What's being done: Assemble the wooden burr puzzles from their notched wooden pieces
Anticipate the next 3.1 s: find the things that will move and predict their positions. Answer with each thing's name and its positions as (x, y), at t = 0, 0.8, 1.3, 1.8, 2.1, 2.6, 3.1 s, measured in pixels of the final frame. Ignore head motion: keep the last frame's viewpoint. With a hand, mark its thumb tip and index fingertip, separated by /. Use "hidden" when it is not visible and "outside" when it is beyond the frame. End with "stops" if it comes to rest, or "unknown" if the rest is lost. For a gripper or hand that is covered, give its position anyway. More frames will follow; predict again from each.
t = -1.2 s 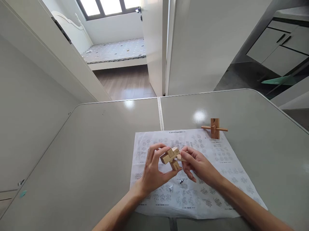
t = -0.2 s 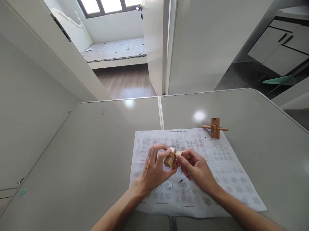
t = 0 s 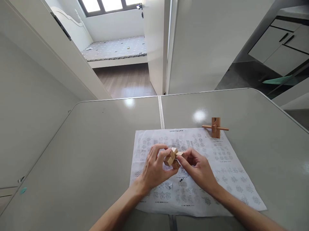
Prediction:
light wooden burr puzzle of square bars: (173, 158) (173, 158) (175, 161) (174, 162) (175, 166) (194, 135) (201, 132)
left hand: (174, 162)/(172, 152) (182, 171)/(172, 153) (183, 179)/(175, 156) (182, 178)/(175, 155) (181, 180)/(178, 156) (170, 153)/(169, 143) (168, 154)/(171, 149)
right hand: (178, 156)/(185, 163) (181, 155)/(179, 153) (180, 160)/(178, 166) (179, 158)/(184, 172) (180, 159)/(183, 173) (192, 136)/(190, 143) (201, 133)/(199, 136)

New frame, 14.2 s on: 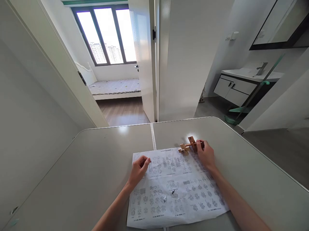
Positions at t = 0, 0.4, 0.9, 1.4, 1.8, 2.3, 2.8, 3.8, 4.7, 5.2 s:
brown wooden cross puzzle of flat planks: (193, 144) (196, 138) (157, 164) (159, 163) (158, 165) (157, 165) (159, 166) stops
left hand: (151, 158)/(150, 165) (152, 160)/(151, 166) (162, 172)/(160, 156) (162, 170)/(157, 157) (164, 175)/(156, 155) (164, 174)/(155, 152) (168, 178)/(159, 157) stops
right hand: (198, 141)/(197, 142) (202, 137)/(202, 138) (166, 160)/(164, 161) (165, 163)/(163, 161) (164, 164)/(164, 163) (165, 161)/(164, 165) (166, 162)/(165, 170) (166, 162)/(166, 170) (166, 161)/(165, 169) (164, 162)/(162, 166)

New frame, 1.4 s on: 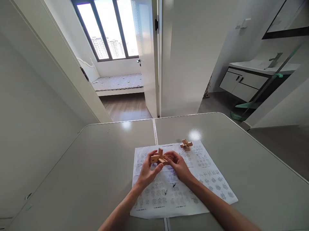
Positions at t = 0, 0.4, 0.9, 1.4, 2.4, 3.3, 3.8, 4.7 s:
brown wooden cross puzzle of flat planks: (160, 158) (159, 160) (158, 159) (160, 161) (160, 161) (160, 160) (160, 163) (162, 164)
left hand: (162, 164)/(158, 151) (165, 169)/(157, 150) (164, 168)/(156, 147) (169, 172)/(160, 152) (169, 173)/(160, 152) (169, 172)/(160, 151) (167, 172)/(159, 152) (169, 174)/(162, 152)
right hand: (165, 158)/(164, 156) (165, 158)/(164, 158) (166, 156)/(165, 159) (166, 157)/(166, 164) (166, 156)/(166, 164) (166, 156)/(166, 163) (165, 157)/(162, 161) (167, 157)/(168, 161)

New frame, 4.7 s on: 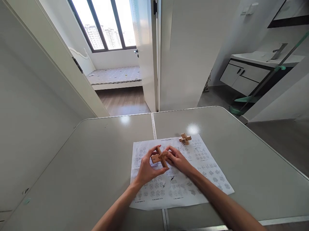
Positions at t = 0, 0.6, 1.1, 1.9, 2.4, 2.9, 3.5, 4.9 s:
right hand: (165, 151)/(166, 155) (164, 151)/(163, 156) (165, 151)/(163, 156) (165, 153)/(163, 151) (164, 155)/(161, 152) stops

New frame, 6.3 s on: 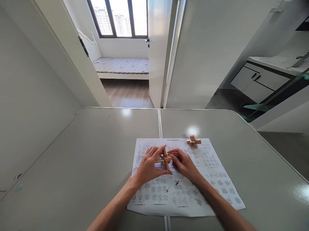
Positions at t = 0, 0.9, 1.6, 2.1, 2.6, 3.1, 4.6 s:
brown wooden cross puzzle of flat planks: (165, 159) (164, 156) (163, 155) (163, 154) (163, 154) (164, 154) (166, 153)
left hand: (172, 175)/(168, 146) (169, 163)/(162, 144) (167, 161)/(161, 143) (167, 161)/(161, 143) (168, 161)/(160, 143) (168, 163)/(160, 143) (160, 150)/(159, 153)

